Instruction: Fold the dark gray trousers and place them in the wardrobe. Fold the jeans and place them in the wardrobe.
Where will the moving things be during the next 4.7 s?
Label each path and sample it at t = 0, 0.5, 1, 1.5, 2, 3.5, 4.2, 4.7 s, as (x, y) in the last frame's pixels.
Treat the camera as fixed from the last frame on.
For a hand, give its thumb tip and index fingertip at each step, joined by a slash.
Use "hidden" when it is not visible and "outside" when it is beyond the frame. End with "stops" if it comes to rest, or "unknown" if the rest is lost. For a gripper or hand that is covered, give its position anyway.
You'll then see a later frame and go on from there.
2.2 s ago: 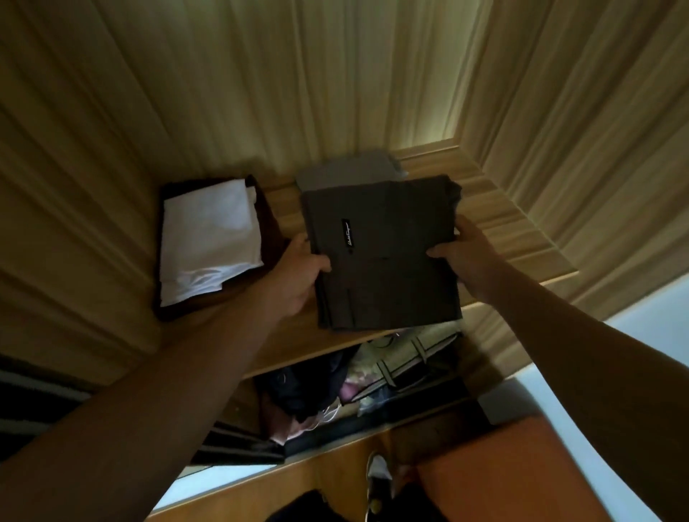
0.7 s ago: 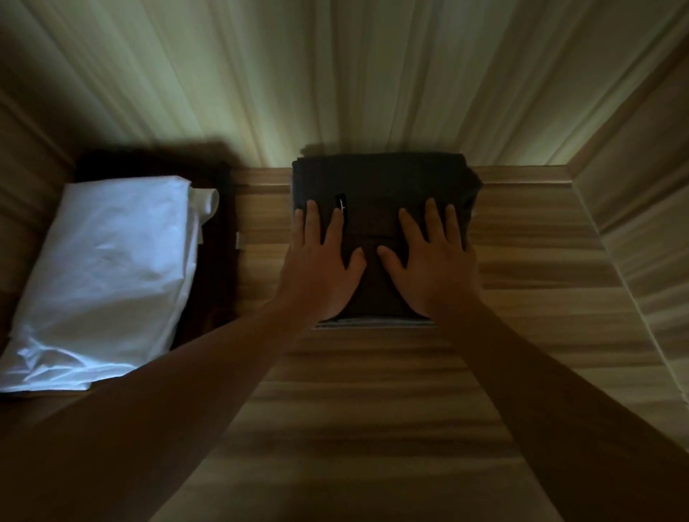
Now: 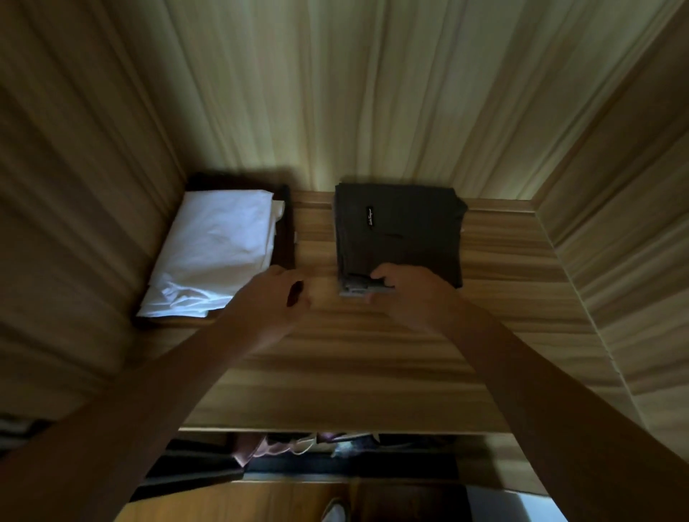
left hand: (309, 300)/(303, 283) (218, 417)/(211, 361) outside unknown
right hand: (367, 297)/(373, 276) (296, 390)/(310, 338) outside unknown

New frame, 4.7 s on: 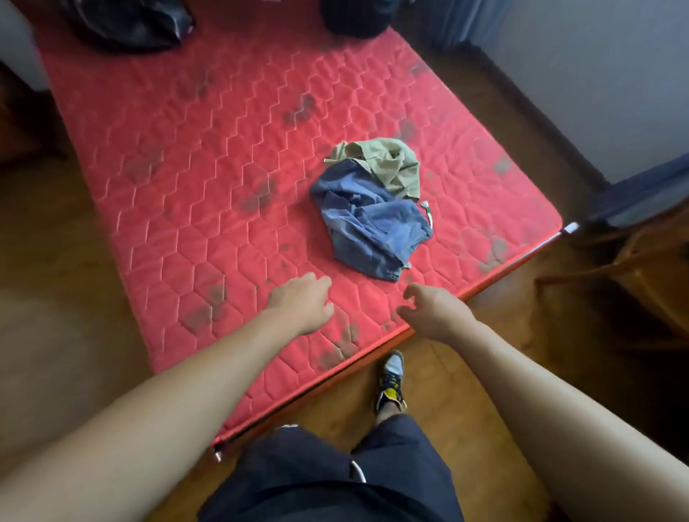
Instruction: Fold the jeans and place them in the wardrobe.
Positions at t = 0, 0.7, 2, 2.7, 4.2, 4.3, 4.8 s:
blue jeans: (369, 221) (368, 217) (308, 228) outside outside outside outside
left hand: (332, 302)/(324, 290) (345, 274)/(354, 269) (290, 139)/(275, 133) unknown
right hand: (399, 309)/(405, 300) (394, 277)/(389, 276) (262, 239)/(285, 202) outside outside outside unknown

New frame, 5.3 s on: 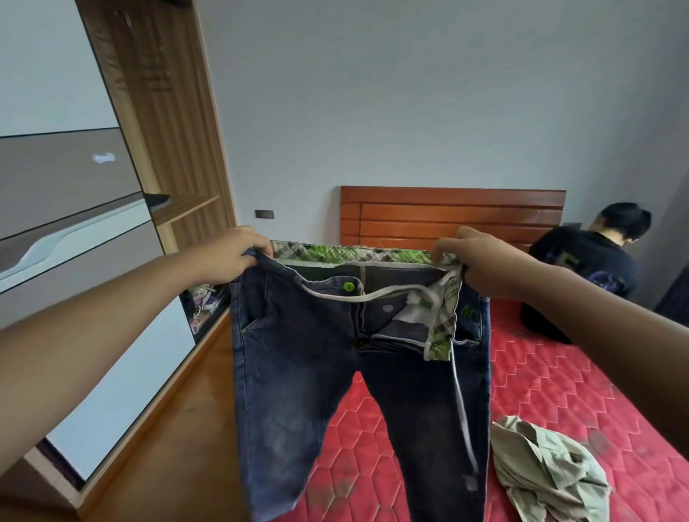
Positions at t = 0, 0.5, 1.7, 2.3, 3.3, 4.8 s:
blue jeans: (361, 355) (366, 350) (378, 350) (390, 387) (407, 397) (383, 384)
left hand: (257, 261)/(271, 263) (268, 257)/(270, 260) (309, 268)/(297, 266) (304, 310)/(329, 306) (356, 327)/(341, 327) (367, 308)/(384, 277)
right hand: (477, 266)/(435, 268) (461, 260)/(444, 271) (454, 272)/(452, 260) (446, 318)/(481, 326) (441, 327)/(459, 338) (440, 315)/(439, 303)

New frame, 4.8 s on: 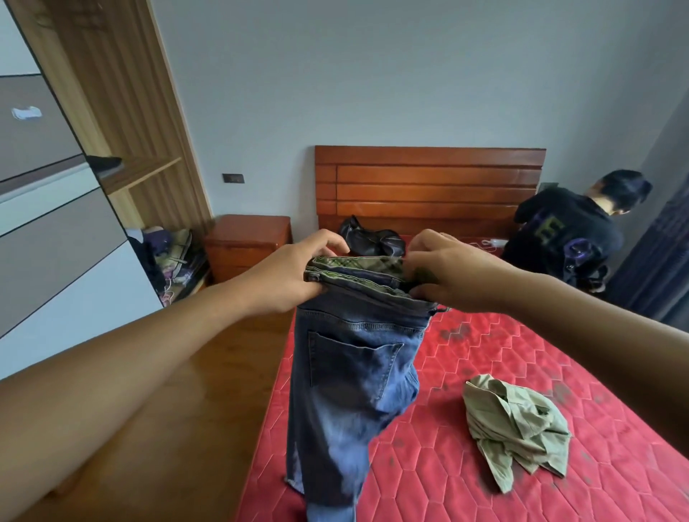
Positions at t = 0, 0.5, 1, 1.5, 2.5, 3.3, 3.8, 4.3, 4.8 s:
blue jeans: (350, 371) (333, 366) (365, 364) (361, 345) (356, 306) (343, 299) (350, 293) (375, 307) (435, 337)
left hand: (331, 288)/(349, 253) (326, 284)/(351, 265) (321, 284)/(335, 264) (329, 223)/(337, 216) (353, 176)/(353, 155) (364, 130)/(343, 123) (371, 128)/(344, 124) (356, 180)/(354, 142) (343, 208)/(362, 178)
right hand: (412, 293)/(411, 279) (406, 309)/(408, 302) (396, 271)/(404, 274) (416, 264)/(410, 244) (418, 324)/(435, 326) (384, 284)/(381, 274) (405, 302)/(402, 281) (413, 160)/(410, 143) (549, 188)/(523, 166)

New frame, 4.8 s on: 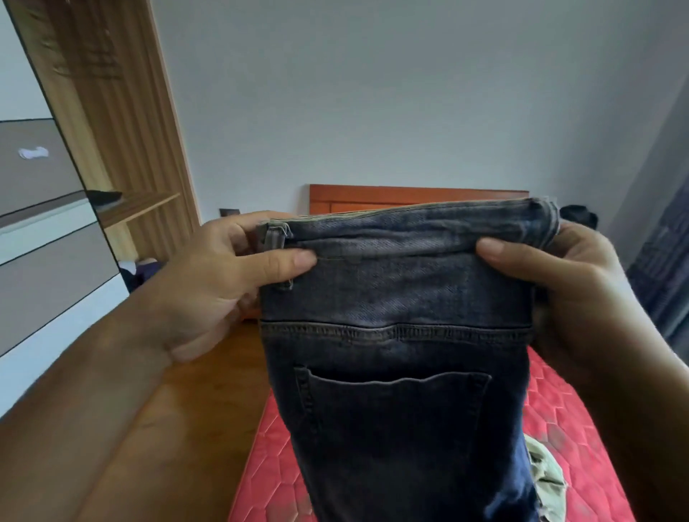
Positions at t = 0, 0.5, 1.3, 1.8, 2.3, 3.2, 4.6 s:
blue jeans: (404, 387) (380, 471) (350, 449) (345, 499) (345, 521) outside outside
left hand: (304, 272)/(325, 242) (343, 365)/(341, 351) (328, 374)/(319, 360) outside outside outside outside
right hand: (488, 258)/(466, 237) (416, 367)/(419, 361) (369, 376)/(377, 365) outside outside outside outside

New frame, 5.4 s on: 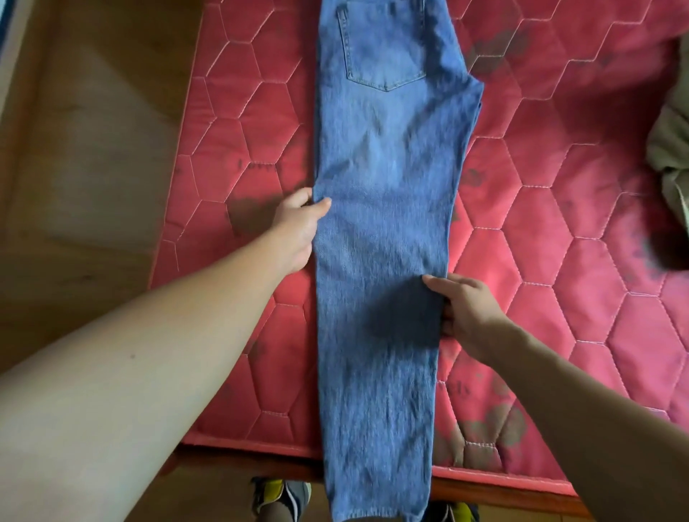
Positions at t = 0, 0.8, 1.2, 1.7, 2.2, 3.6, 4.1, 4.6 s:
blue jeans: (385, 221) (386, 247) (384, 239) (385, 188) (389, 215) (386, 195) (389, 222) (387, 234)
left hand: (332, 206)/(335, 201) (303, 476)/(352, 463) (312, 449)/(352, 429) (338, 252)/(344, 248) (334, 369)/(341, 351) (340, 145)/(342, 150) (331, 353)/(334, 340) (335, 368)/(340, 367)
right hand: (420, 281)/(418, 285) (459, 491)/(415, 463) (434, 484)/(394, 445) (403, 251)/(410, 257) (403, 354)/(404, 350) (415, 140)/(422, 162) (411, 332)/(411, 329) (422, 366)/(430, 374)

